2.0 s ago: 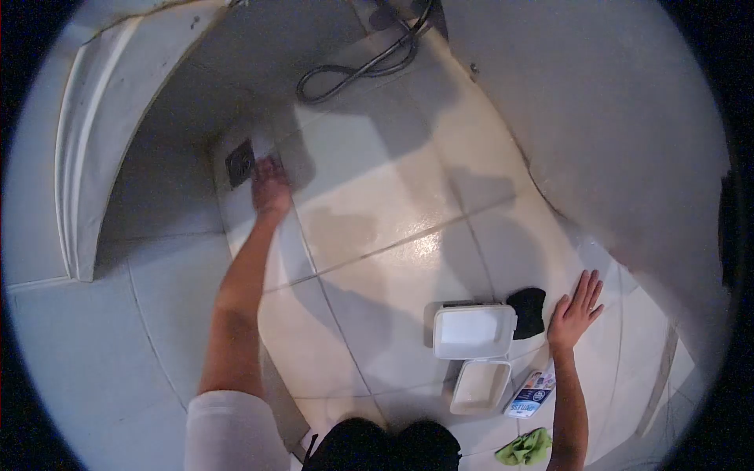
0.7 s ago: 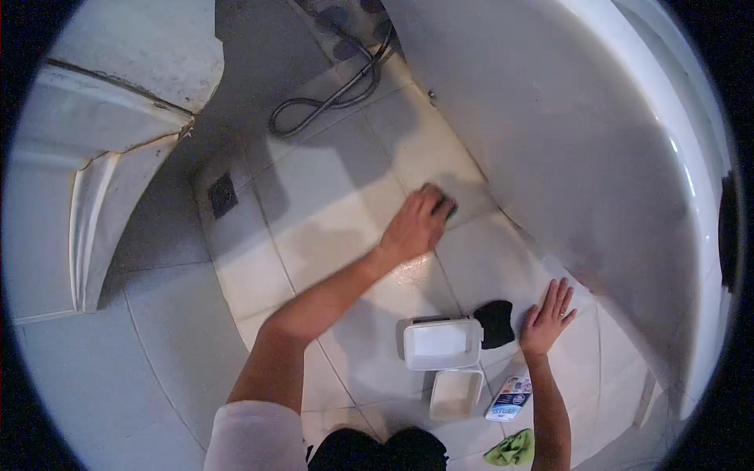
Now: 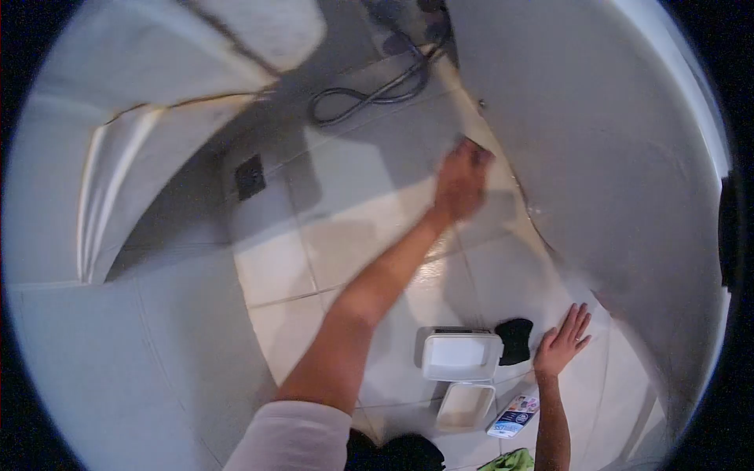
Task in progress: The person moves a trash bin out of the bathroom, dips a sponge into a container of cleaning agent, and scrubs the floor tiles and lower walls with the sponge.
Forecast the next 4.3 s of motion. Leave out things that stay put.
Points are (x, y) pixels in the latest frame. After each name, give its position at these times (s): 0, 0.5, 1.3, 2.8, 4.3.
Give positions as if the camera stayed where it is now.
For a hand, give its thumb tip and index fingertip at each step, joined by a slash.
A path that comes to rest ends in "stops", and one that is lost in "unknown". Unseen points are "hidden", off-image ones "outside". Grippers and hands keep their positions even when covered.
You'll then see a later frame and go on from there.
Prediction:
dark green scouring sponge: (475, 154) (255, 256) (240, 269) (317, 292) (313, 355)
left hand: (470, 175)/(475, 156) (268, 258)/(259, 247) (258, 279)/(242, 265) (323, 401)/(277, 378) (324, 409)/(278, 382)
right hand: (556, 328)/(576, 306) (556, 327)/(574, 307) (437, 439)/(446, 415) (322, 307)/(312, 286) (315, 368)/(306, 358)

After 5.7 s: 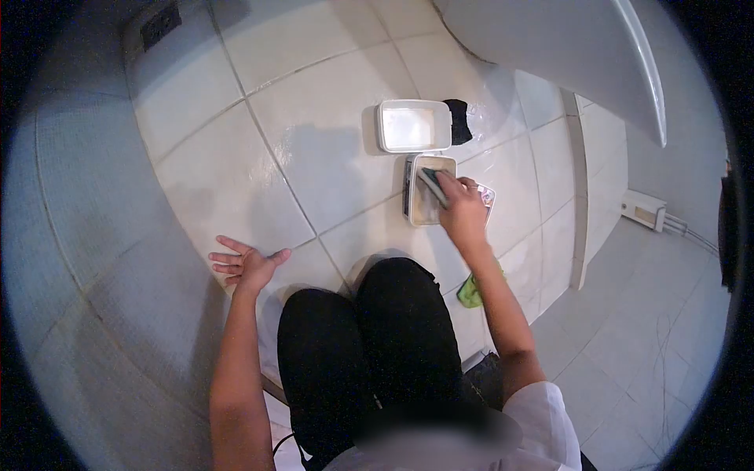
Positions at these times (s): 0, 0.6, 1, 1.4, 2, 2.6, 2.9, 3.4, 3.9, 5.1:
dark green scouring sponge: (435, 185) (294, 167) (282, 131) (260, 130) (280, 100) (280, 172) (270, 140) (264, 108) (292, 158) (314, 81)
right hand: (446, 203)/(442, 175) (300, 192)/(282, 173) (277, 159)/(267, 139) (251, 162)/(248, 130) (278, 124)/(268, 104) (281, 195)/(264, 171) (272, 166)/(256, 142) (267, 129)/(250, 110) (296, 172)/(278, 154) (286, 108)/(305, 68)

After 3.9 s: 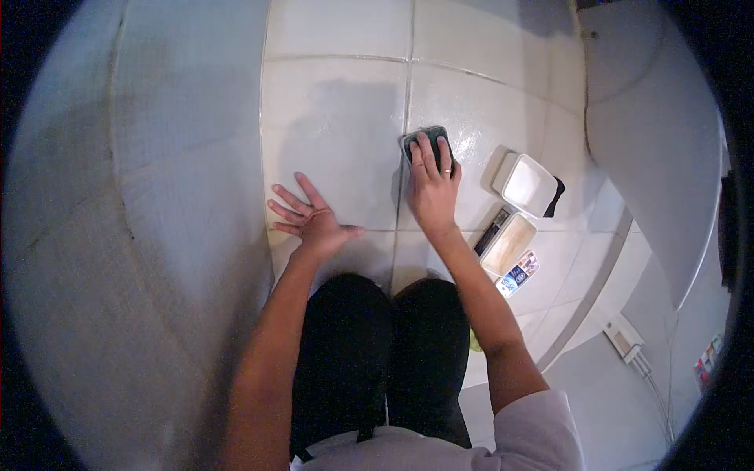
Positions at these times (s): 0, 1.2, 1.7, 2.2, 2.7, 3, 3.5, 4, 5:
dark green scouring sponge: (426, 150) (485, 96) (514, 68) (516, 57) (575, 166) (581, 234) (587, 202) (560, 250) (549, 285)
black curved scouring pad: (556, 197) (556, 197) (556, 197) (556, 197) (554, 206) (531, 242) stops
left hand: (362, 228)/(293, 175) (360, 229)/(293, 172) (355, 229)/(295, 174) (357, 231)/(296, 177) (355, 232)/(293, 175) (349, 231)/(291, 177) (449, 211)/(427, 137) (441, 213)/(418, 144) (448, 194)/(428, 131)
right hand: (421, 164)/(417, 137) (443, 99)/(483, 79) (477, 59)/(516, 52) (468, 38)/(514, 48) (568, 162)/(575, 157) (575, 221)/(582, 223) (577, 199)/(588, 194) (553, 249)/(562, 243) (533, 289)/(552, 279)

